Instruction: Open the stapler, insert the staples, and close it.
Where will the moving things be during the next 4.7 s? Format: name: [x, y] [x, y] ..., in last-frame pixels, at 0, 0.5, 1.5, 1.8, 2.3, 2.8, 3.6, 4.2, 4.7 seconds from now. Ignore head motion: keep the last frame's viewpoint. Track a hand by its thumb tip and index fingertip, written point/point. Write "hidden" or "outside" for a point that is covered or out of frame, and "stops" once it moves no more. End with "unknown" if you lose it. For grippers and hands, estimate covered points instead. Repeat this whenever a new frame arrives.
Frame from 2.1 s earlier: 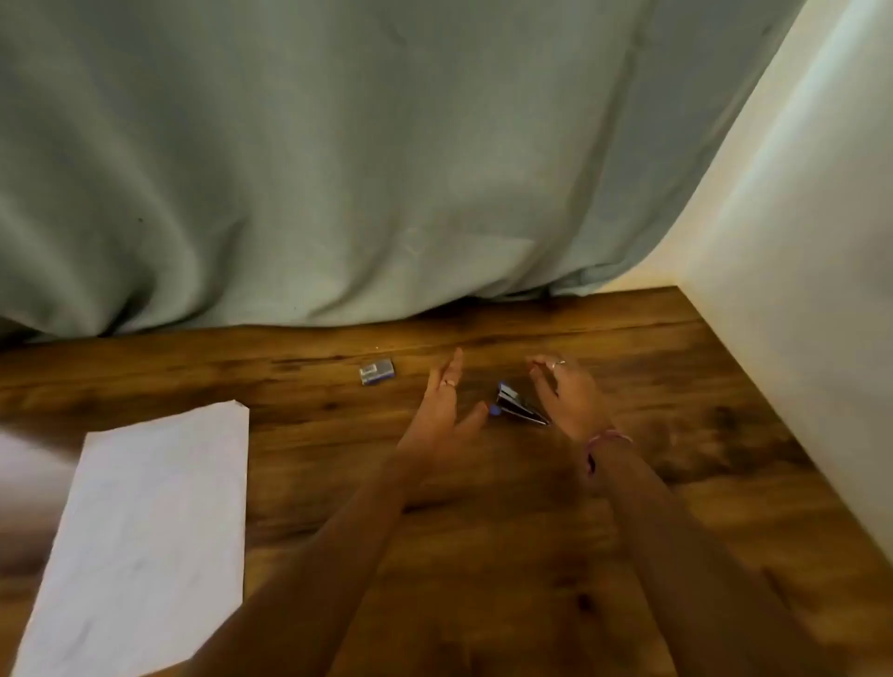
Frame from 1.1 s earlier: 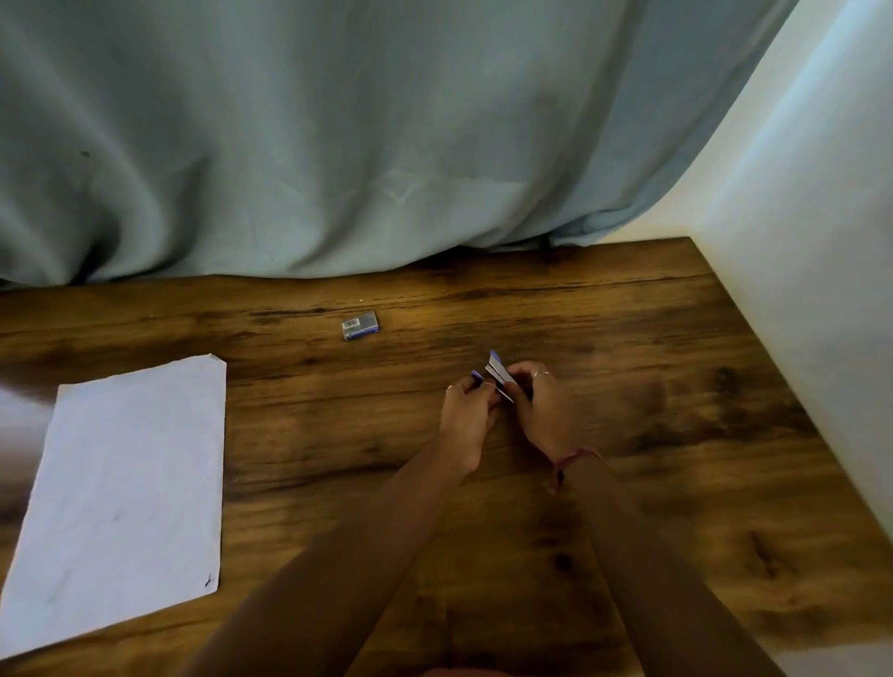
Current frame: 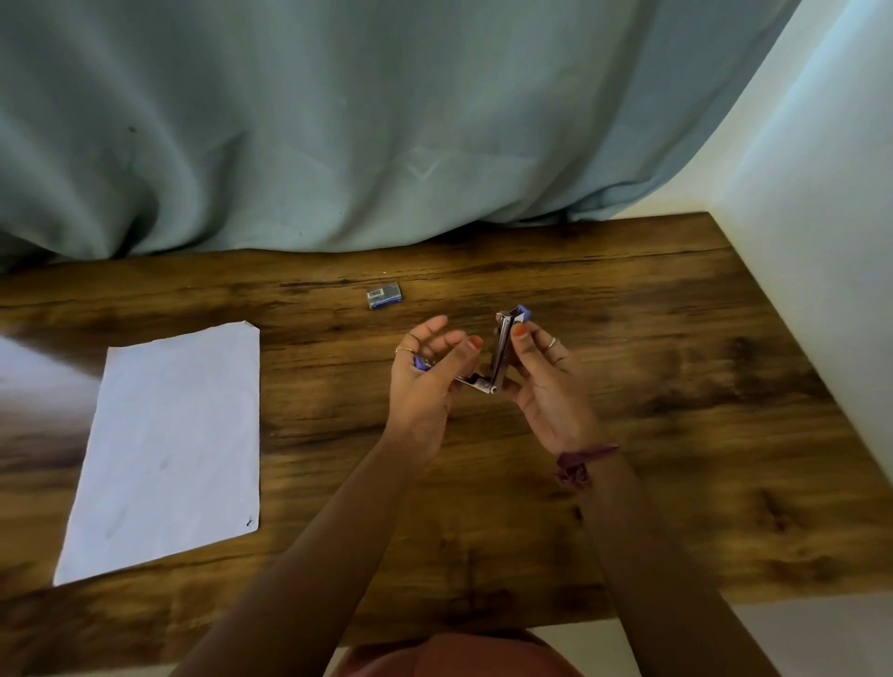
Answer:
small metal stapler with blue tips: [491, 371] [493, 386] [498, 339] [496, 339] [483, 340] [485, 344] [468, 355] [489, 388] [493, 401]
left hand: [474, 349]/[451, 320] [456, 357]/[460, 338] [507, 338]/[494, 323] [500, 327]/[486, 320] [479, 331]/[460, 308] [440, 343]/[437, 329] [463, 354]/[458, 341] [486, 381]/[488, 357] [490, 392]/[497, 367]
right hand: [515, 333]/[497, 323] [523, 337]/[500, 320] [508, 325]/[495, 306] [501, 320]/[489, 304] [492, 312]/[484, 301] [537, 318]/[533, 297] [487, 379]/[499, 349] [495, 343]/[482, 337] [489, 327]/[479, 331]

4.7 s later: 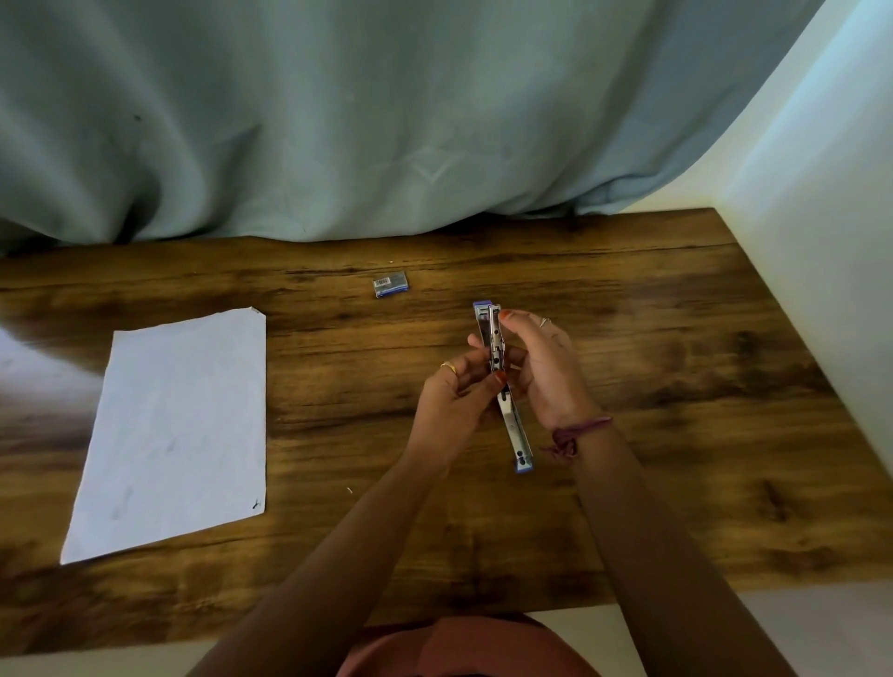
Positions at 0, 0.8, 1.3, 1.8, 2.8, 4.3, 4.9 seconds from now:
small metal stapler with blue tips: [502, 385] [499, 391] [493, 393] [483, 383] [454, 388] [431, 392] [423, 395]
left hand: [499, 378]/[506, 353] [493, 383]/[499, 357] [488, 385]/[495, 361] [475, 375]/[484, 355] [472, 390]/[466, 363] [454, 398]/[432, 358] [429, 409]/[424, 367]
right hand: [498, 313]/[488, 316] [489, 339]/[464, 340] [484, 353]/[463, 351] [484, 361]/[454, 342] [501, 375]/[473, 366] [534, 368]/[523, 354] [536, 389]/[537, 365]

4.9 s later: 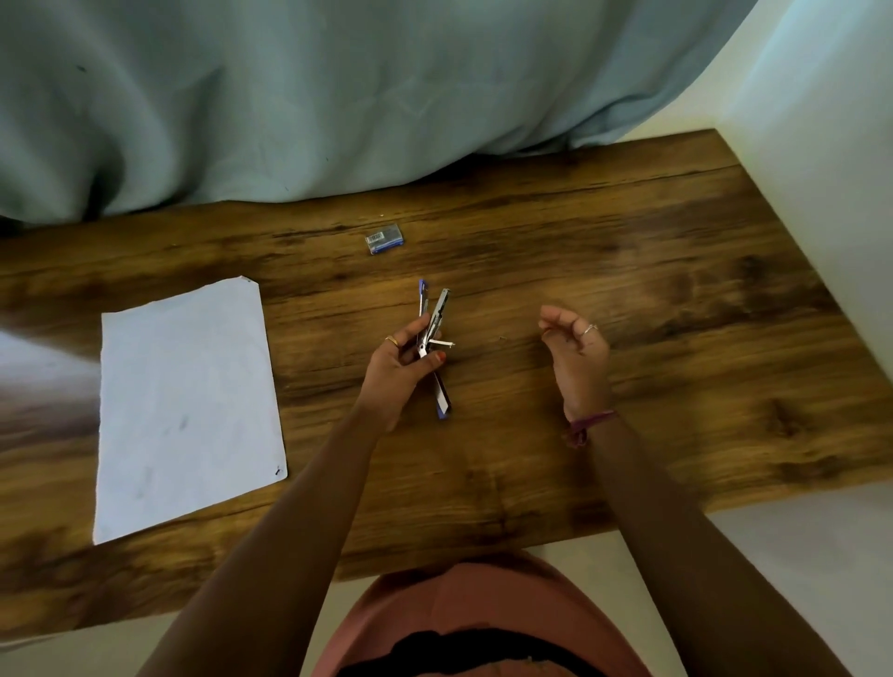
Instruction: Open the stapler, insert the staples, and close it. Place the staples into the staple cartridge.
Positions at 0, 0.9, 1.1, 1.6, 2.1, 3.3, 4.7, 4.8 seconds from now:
small metal stapler with blue tips: [431, 349] [439, 337] [450, 322] [485, 299] [491, 297] [483, 294] stops
small grey and blue staple box: [384, 239] [384, 239] [384, 239] [384, 239] [384, 239] [383, 238] [399, 329] [399, 328]
left hand: [439, 362]/[429, 320] [435, 342]/[418, 311] [437, 331]/[411, 300] [448, 313]/[444, 291] [454, 310]/[442, 286] [386, 247]/[372, 228] [397, 350]/[391, 313] [399, 349]/[392, 311]
right hand: [545, 333]/[545, 308] [451, 366]/[458, 345] [475, 348]/[476, 323] [513, 311]/[508, 283] [518, 305]/[520, 277] [532, 264]/[516, 251] [409, 335]/[412, 325] [409, 335]/[413, 326]

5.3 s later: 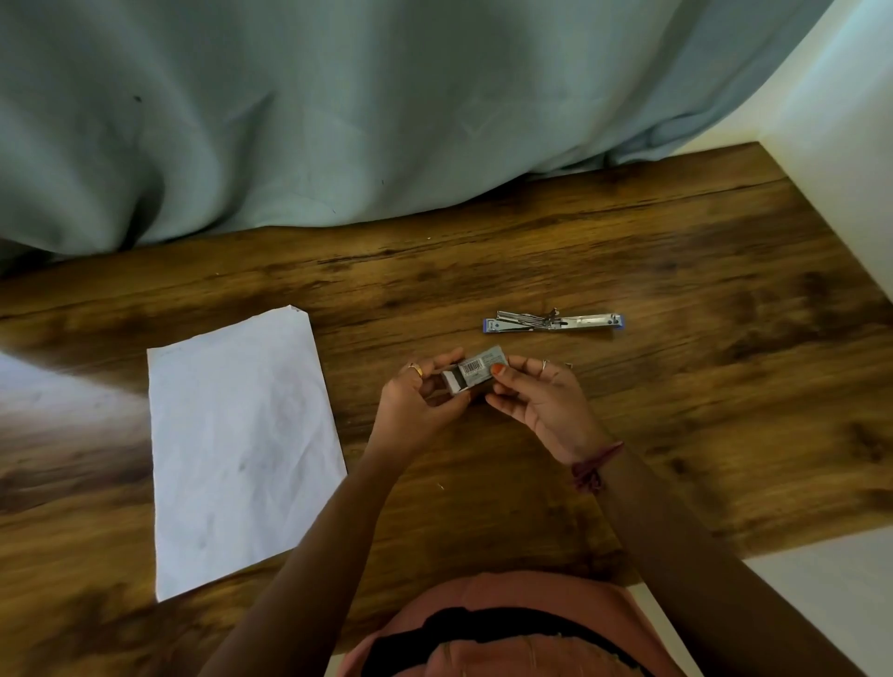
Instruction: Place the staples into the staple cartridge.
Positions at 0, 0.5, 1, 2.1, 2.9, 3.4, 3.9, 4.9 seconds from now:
small grey and blue staple box: [481, 366] [484, 370] [499, 378] hidden hidden [506, 381] stops
white inner tray of staple box: [453, 380] [456, 383] [457, 394] [442, 402] [453, 401] [462, 393] [476, 391] [490, 388]
left hand: [467, 396]/[459, 351] [463, 399]/[453, 364] [452, 413]/[443, 380] [452, 413]/[441, 384] [453, 415]/[445, 387] [460, 413]/[447, 382] [473, 411]/[459, 378] [489, 408]/[473, 375]
right hand: [495, 374]/[488, 362] [499, 376]/[494, 367] [513, 372]/[509, 378] [446, 384]/[445, 382] [457, 385]/[453, 385] [547, 413]/[546, 415] [581, 385]/[575, 379] [573, 370]/[573, 366]

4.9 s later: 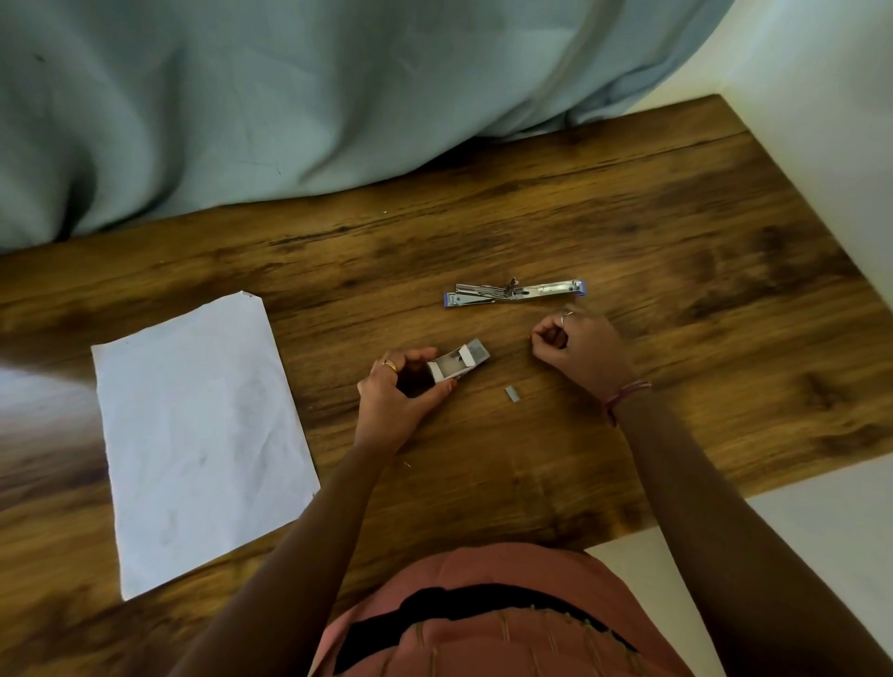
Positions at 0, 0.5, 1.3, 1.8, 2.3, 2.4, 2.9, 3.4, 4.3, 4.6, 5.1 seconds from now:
small grey and blue staple box: [474, 353] [472, 355] [467, 358] [463, 359] [461, 362] [459, 362] [455, 368] [440, 373] [413, 358] [393, 320] [379, 290]
white inner tray of staple box: [451, 363] [444, 367] [409, 372] [420, 373] [418, 372] [417, 374] [417, 381] hidden hidden hidden hidden
left hand: [451, 383]/[433, 351] [450, 384]/[434, 353] [406, 392]/[391, 360] [416, 394]/[398, 362] [415, 394]/[397, 360] [414, 395]/[398, 362] [413, 400]/[404, 365] [433, 401]/[410, 358] [435, 361]/[389, 335] [413, 329]/[377, 300] [388, 308]/[364, 263]
right hand: [535, 339]/[536, 336] [456, 359]/[454, 357] [480, 369]/[467, 331] [474, 372]/[469, 345] [469, 377]/[463, 346] [468, 376]/[461, 346] [465, 381]/[455, 350] [455, 384]/[447, 351] [419, 385]/[420, 346] [470, 349]/[462, 336] [499, 346]/[496, 336]

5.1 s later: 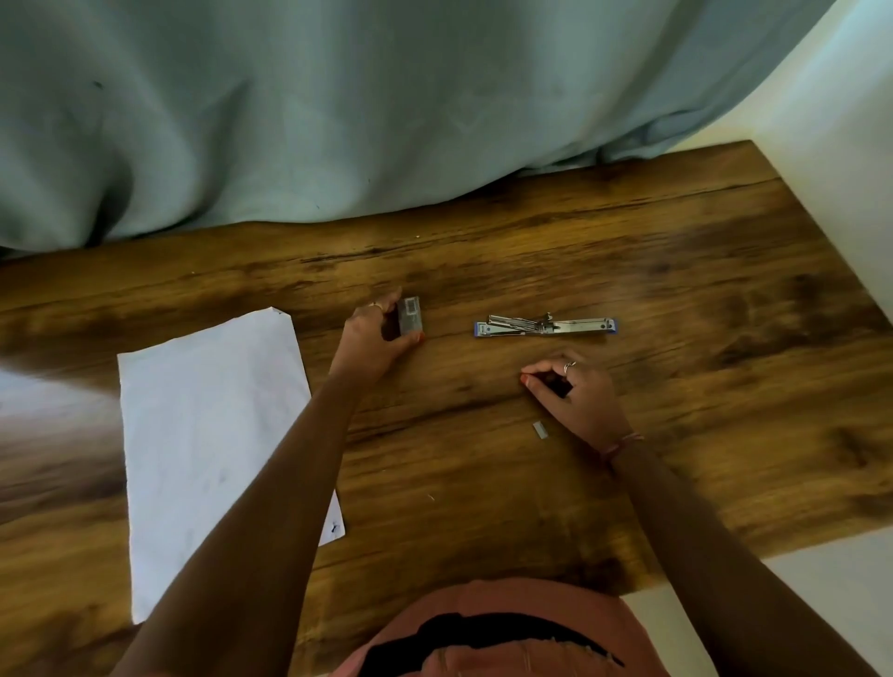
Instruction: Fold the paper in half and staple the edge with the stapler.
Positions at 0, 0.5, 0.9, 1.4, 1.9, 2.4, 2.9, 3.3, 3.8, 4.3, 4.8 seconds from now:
small metal stapler with blue tips: [544, 327] [544, 327] [544, 327] [544, 327] [539, 317] [538, 309] [537, 327] [565, 376] [564, 371] [563, 376] [565, 379]
short strip of staples: [540, 430] [540, 430] [540, 430] [562, 407] [584, 383] [605, 361] [637, 317] [562, 328] [542, 340] hidden hidden
left hand: [418, 335]/[396, 288] [473, 370]/[452, 317] [514, 355]/[481, 294] [513, 349]/[477, 305] [494, 333]/[488, 313] [478, 312]/[476, 306] [459, 296]/[471, 290] [494, 328]/[514, 324] [493, 325]/[512, 321] [496, 333]/[514, 330] [493, 349]/[519, 351]
right hand: [529, 381]/[526, 371] [539, 401]/[535, 386] [535, 429]/[534, 408] [558, 408]/[552, 397] [607, 370]/[597, 359] [610, 368]/[600, 355] [635, 325]/[639, 307] [558, 339]/[554, 303] [533, 349]/[535, 316] [531, 347]/[536, 319] [600, 322]/[592, 317]

